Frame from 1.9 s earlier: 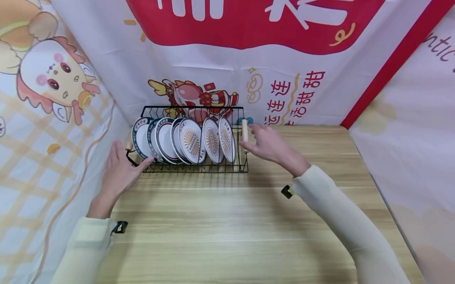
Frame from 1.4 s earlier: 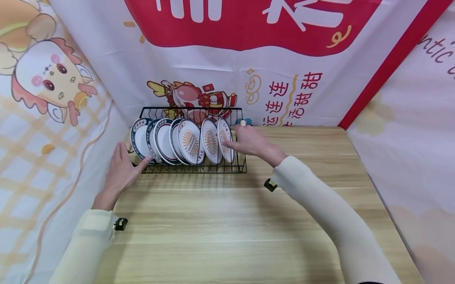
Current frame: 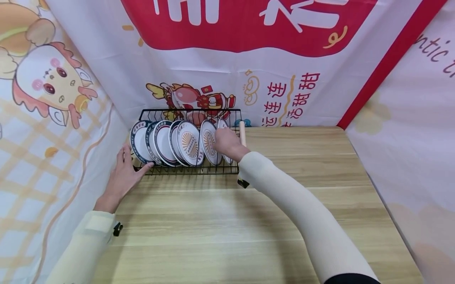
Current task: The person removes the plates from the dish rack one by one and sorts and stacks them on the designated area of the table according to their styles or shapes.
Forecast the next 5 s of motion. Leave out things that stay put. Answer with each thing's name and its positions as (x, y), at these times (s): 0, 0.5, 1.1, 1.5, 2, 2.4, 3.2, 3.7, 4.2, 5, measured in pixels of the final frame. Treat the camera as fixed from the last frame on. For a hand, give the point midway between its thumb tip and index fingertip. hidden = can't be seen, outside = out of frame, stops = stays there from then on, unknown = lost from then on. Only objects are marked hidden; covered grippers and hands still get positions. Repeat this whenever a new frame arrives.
white plate with orange sunburst: (225, 142) (226, 137) (228, 129) (234, 118) (258, 100) (271, 106) (279, 132) (276, 138) (272, 139) (271, 142)
right hand: (214, 146) (222, 138) (229, 127) (236, 120) (264, 110) (281, 118) (286, 142) (281, 147) (278, 153) (275, 158)

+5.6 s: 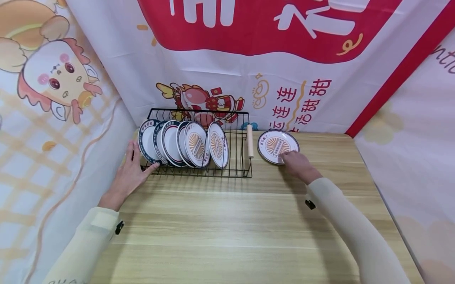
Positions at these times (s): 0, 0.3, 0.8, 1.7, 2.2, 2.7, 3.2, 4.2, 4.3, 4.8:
white plate with orange sunburst: (218, 145) (218, 145) (218, 145) (218, 145) (218, 145) (219, 145) (218, 145) (220, 135) (222, 130) (245, 113)
right hand: (280, 161) (276, 147) (258, 126) (226, 133) (209, 140) (203, 145) (202, 145) (216, 128) (218, 126) (247, 116)

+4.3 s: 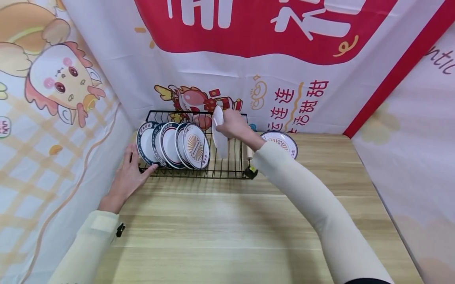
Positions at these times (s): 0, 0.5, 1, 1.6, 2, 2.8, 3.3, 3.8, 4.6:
white plate with orange sunburst: (220, 132) (243, 114) (278, 112) (285, 142) (283, 145) (278, 149) stops
right hand: (217, 127) (246, 117) (285, 123) (291, 151) (288, 155) (281, 163) (280, 163) (276, 165) (276, 149)

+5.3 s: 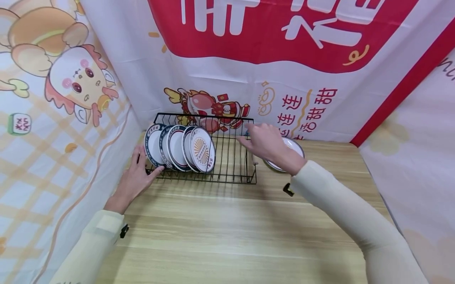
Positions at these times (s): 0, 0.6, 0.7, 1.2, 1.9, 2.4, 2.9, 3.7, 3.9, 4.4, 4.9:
white plate with orange sunburst: (202, 150) (202, 150) (202, 150) (202, 151) (202, 149) (202, 147) (205, 144) (223, 126) (229, 115) (262, 112) (287, 126)
right hand: (238, 136) (204, 146) (200, 146) (190, 151) (186, 153) (187, 151) (198, 144) (223, 127) (232, 122) (270, 123) (291, 141)

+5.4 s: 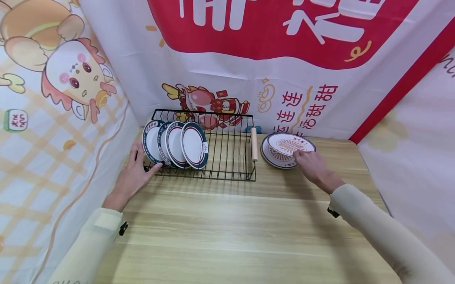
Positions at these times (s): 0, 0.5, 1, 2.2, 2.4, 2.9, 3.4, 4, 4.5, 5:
white plate with orange sunburst: (291, 146) (287, 154) (285, 154) (282, 150) stops
right hand: (295, 157) (292, 166) (287, 167) (283, 163) (281, 165) (283, 154) (243, 138) (196, 139) (179, 148) (179, 149)

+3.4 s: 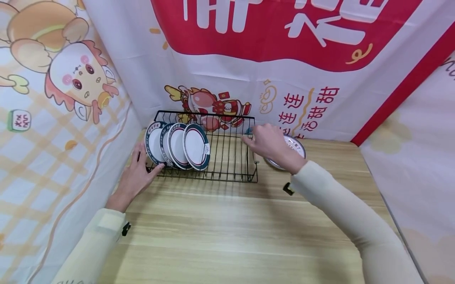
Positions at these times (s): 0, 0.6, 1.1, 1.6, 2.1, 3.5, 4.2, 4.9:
white plate with dark green rim: (196, 147) (196, 147) (196, 147) (195, 147) (197, 145) (230, 127) (293, 114) (330, 144)
right hand: (245, 139) (198, 140) (181, 149) (181, 150) (181, 149) (232, 124) (295, 119) (334, 153)

